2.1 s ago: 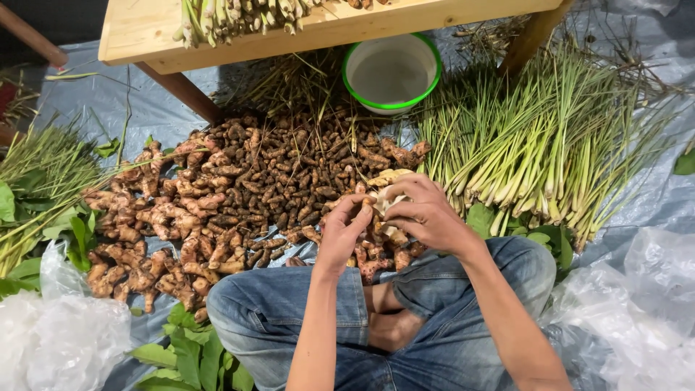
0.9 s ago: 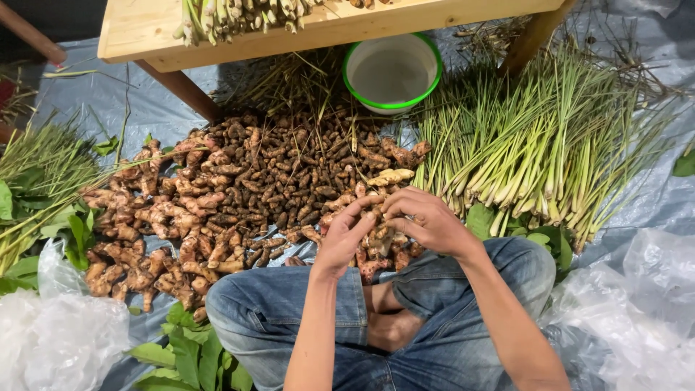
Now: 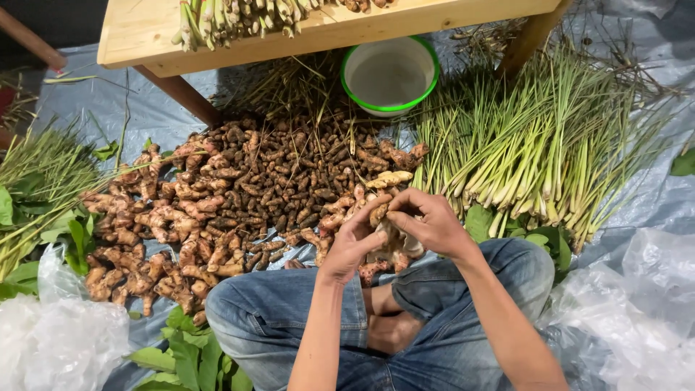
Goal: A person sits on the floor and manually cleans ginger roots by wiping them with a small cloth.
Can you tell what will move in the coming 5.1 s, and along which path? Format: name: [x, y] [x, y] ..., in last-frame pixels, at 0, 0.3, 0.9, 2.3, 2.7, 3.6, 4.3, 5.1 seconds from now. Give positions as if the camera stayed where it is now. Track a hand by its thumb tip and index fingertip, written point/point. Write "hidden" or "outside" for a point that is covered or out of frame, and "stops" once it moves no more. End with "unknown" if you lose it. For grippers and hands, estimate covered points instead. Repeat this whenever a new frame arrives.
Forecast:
small stained white cloth: [400, 239] [381, 250] [386, 228] [387, 235] [386, 228] [377, 239] [385, 232] [378, 231]
left hand: [389, 236]/[388, 197] [384, 220]/[387, 195] [374, 217]/[372, 199] [381, 224]/[379, 205] [373, 217]/[366, 197] [376, 211]/[374, 194] [376, 219]/[378, 212] [361, 209]/[360, 200]

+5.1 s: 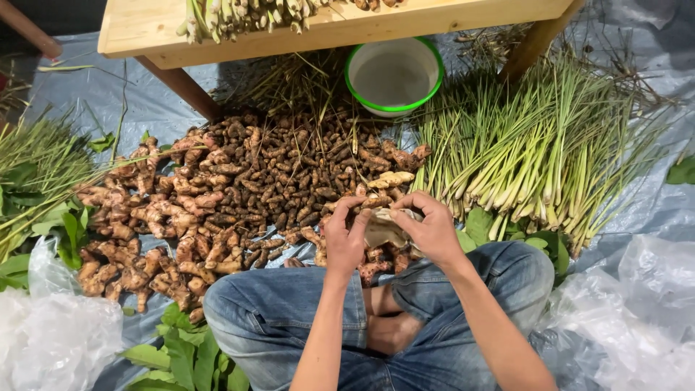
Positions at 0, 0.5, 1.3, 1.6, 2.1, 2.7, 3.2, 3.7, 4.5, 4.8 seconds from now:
small stained white cloth: [386, 230] [383, 242] [392, 233] [391, 236] [396, 238] [393, 237] [401, 241] [407, 249] [400, 235] [410, 221]
small brown ginger root: [376, 203] [380, 203] [380, 208] [378, 209] [382, 214] [386, 219] [388, 223] [387, 225] [389, 222] [390, 238]
left hand: [368, 208]/[368, 199] [376, 213]/[376, 199] [380, 217]/[381, 206] [380, 215]/[382, 205] [383, 217]/[386, 208] [380, 222]/[393, 215] [385, 231]/[397, 227] [388, 236]/[405, 238] [393, 232]/[397, 225] [398, 243]/[404, 237]
right hand: [391, 213]/[393, 210] [387, 213]/[385, 209] [389, 207]/[385, 201] [387, 211]/[386, 209] [392, 219]/[392, 216] [393, 215]/[391, 215] [395, 212]/[393, 214] [394, 211]/[394, 211] [394, 194]/[390, 197] [410, 176]/[408, 179]

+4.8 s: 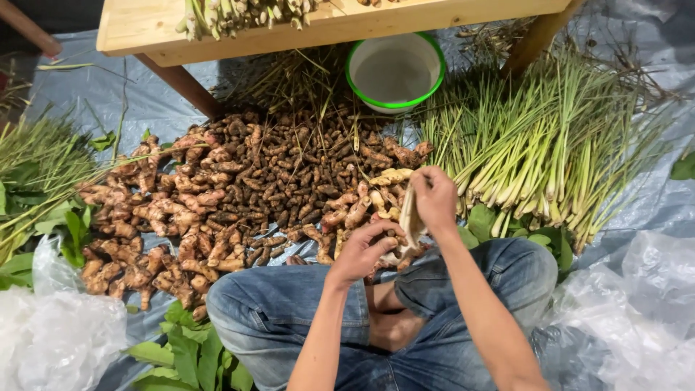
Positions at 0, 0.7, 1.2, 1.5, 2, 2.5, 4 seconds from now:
small stained white cloth: [409, 219] [413, 194] [395, 201] [386, 194] [386, 204] [381, 195] [388, 242]
small brown ginger root: [389, 236] [353, 206] [354, 205] [361, 198] [360, 206] hidden [362, 217]
left hand: [397, 241]/[403, 235] [344, 200]/[362, 181] [336, 196]/[363, 185] [350, 197]/[363, 186] [351, 191]/[366, 179] [349, 194]/[375, 185] [346, 189]/[373, 179]
right hand: [409, 174]/[407, 177] [409, 187]/[409, 161] [395, 193]/[393, 180] [376, 213]/[370, 196] [361, 231]/[361, 199] [370, 213]/[363, 200] [396, 215]/[389, 210]

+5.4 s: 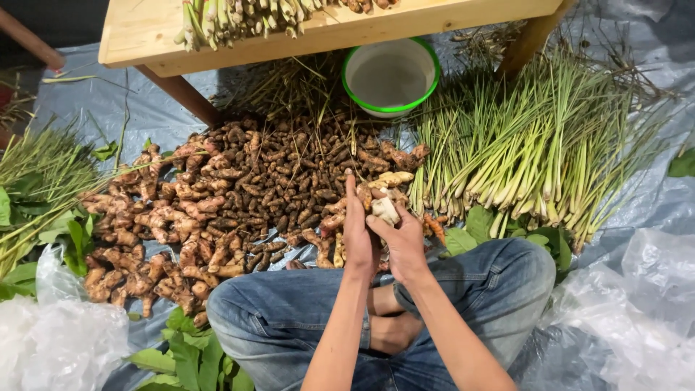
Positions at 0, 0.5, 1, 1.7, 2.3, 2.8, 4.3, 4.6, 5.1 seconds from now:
small stained white cloth: [384, 212] [384, 207] [384, 209] [382, 226] [392, 217] [403, 208] [393, 223] [397, 227] [378, 226]
left hand: [360, 195]/[376, 181] [358, 196]/[371, 182] [352, 198]/[363, 186] [334, 195]/[341, 184] [359, 201]/[363, 189] [357, 198]/[358, 187] [351, 196]/[367, 189] [346, 196]/[361, 187] [353, 201]/[363, 196]
right hand: [363, 219]/[372, 200] [367, 211]/[369, 202] [370, 207]/[372, 205] [387, 215]/[385, 210] [379, 194]/[381, 198] [407, 196]/[397, 200] [402, 203]/[396, 208] [414, 207]/[404, 205] [368, 221]/[375, 236]

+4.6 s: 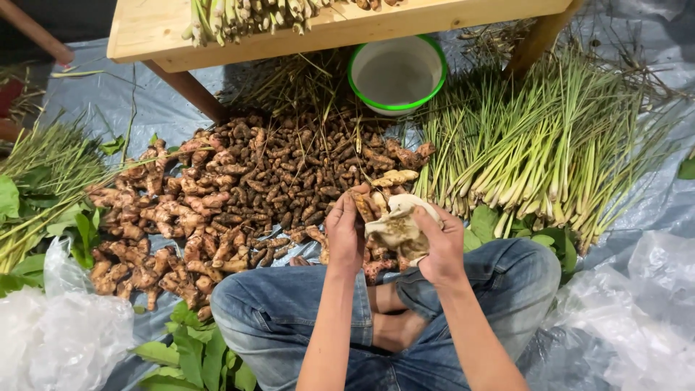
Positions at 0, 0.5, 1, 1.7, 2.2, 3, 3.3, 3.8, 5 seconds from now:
small stained white cloth: [400, 226] [381, 225] [376, 227] [382, 222] [383, 212] [377, 205] [382, 223] [379, 220] [384, 217]
small brown ginger root: [364, 205] [368, 200] [368, 200] [370, 200] [363, 198] [359, 193] [364, 196] [364, 199] [366, 192]
left hand: [349, 194]/[364, 186] [356, 200]/[366, 195] [358, 197]/[374, 195] [362, 197]/[381, 195] [356, 192]/[359, 188] [347, 192]/[354, 186] [353, 192]/[359, 183] [358, 191]/[368, 188] [356, 189]/[365, 187]
right hand: [417, 206]/[408, 204] [371, 219]/[377, 235] [376, 224]/[376, 218] [373, 219]/[376, 223] [376, 218]/[375, 207] [367, 213]/[371, 202] [376, 212]/[375, 205] [379, 202]/[374, 199] [369, 208]/[368, 208]

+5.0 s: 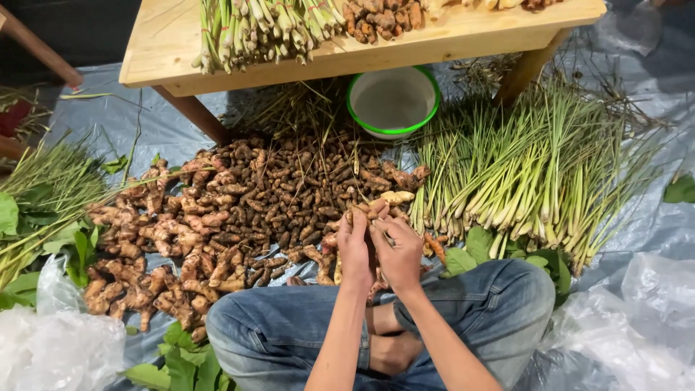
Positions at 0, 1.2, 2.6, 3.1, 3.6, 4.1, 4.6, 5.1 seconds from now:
left hand: [357, 208]/[366, 206] [347, 208]/[361, 208] [364, 207]/[366, 211] [349, 213]/[353, 209] [353, 212]/[356, 208] [349, 213]/[352, 206] [369, 225]/[356, 193] [354, 211]/[357, 202]
right hand: [370, 226]/[369, 227] [372, 222]/[369, 220] [384, 203]/[379, 208] [379, 211]/[373, 209] [373, 219]/[371, 221] [386, 205]/[380, 211] [368, 221]/[370, 201] [376, 212]/[381, 203]

